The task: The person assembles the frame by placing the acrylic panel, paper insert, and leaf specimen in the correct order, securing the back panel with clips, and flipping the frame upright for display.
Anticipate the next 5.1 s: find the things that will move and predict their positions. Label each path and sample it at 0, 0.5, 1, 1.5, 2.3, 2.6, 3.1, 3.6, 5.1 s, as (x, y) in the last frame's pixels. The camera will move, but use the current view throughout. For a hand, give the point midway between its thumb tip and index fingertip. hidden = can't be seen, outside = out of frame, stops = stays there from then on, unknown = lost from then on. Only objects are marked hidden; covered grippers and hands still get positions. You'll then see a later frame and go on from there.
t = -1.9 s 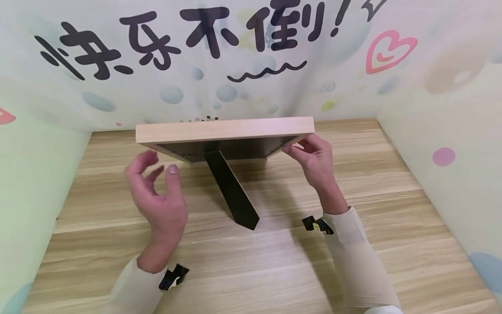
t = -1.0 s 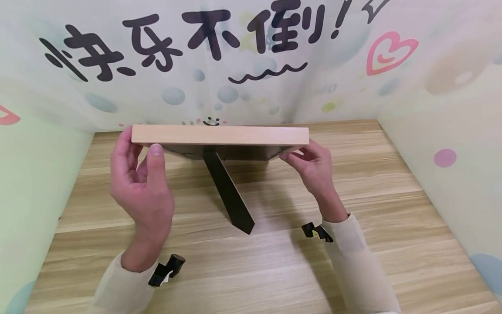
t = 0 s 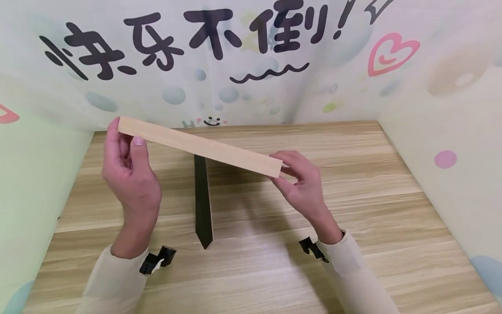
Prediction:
wooden picture frame with leaves: (202, 147) (197, 152) (194, 153) (190, 153) (192, 153) (191, 156) (191, 159) (189, 161) (206, 159)
left hand: (130, 126) (124, 126) (126, 134) (151, 145) (202, 173) (199, 175) (195, 178) (194, 178) (189, 175)
right hand: (268, 167) (265, 173) (255, 181) (245, 186) (234, 194) (228, 200) (230, 151) (196, 118) (195, 113)

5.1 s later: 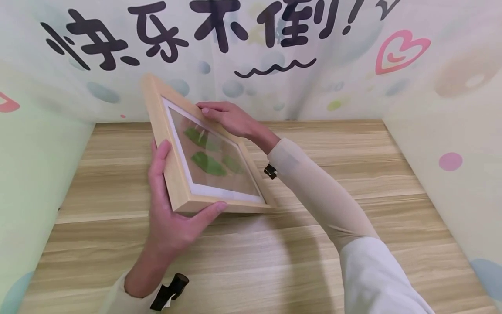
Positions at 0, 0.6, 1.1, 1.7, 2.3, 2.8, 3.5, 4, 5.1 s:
wooden picture frame with leaves: (210, 155) (217, 152) (219, 152) (219, 147) (222, 147) (221, 147) (222, 138) (222, 137) (221, 133)
left hand: (194, 171) (181, 165) (167, 166) (154, 140) (150, 119) (150, 109) (155, 88) (166, 105) (168, 128)
right hand: (199, 107) (218, 104) (235, 103) (250, 106) (264, 111) (265, 112) (274, 113) stops

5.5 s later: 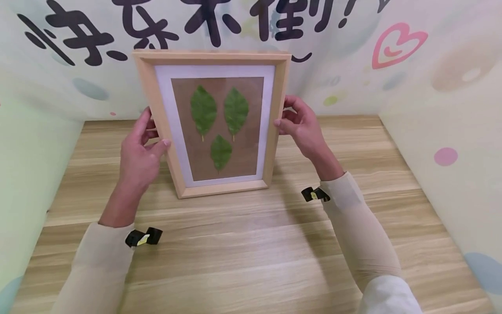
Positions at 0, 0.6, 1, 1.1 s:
left hand: (161, 122) (170, 139) (171, 136) unknown

